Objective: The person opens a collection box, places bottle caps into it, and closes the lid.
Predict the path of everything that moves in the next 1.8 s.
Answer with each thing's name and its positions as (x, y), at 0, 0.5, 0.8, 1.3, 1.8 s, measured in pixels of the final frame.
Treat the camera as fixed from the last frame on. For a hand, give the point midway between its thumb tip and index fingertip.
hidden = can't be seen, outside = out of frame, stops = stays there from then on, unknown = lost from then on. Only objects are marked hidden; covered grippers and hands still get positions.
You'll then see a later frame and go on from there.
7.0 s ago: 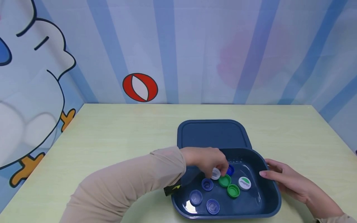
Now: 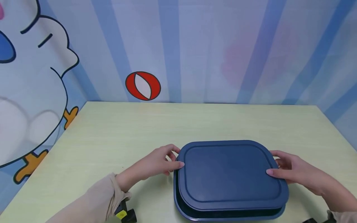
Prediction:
dark blue box lid: (230, 175) (229, 181) stops
left hand: (182, 155) (180, 159) (179, 160) (201, 160) (209, 168)
right hand: (260, 156) (258, 163) (257, 164) (240, 153) (224, 167)

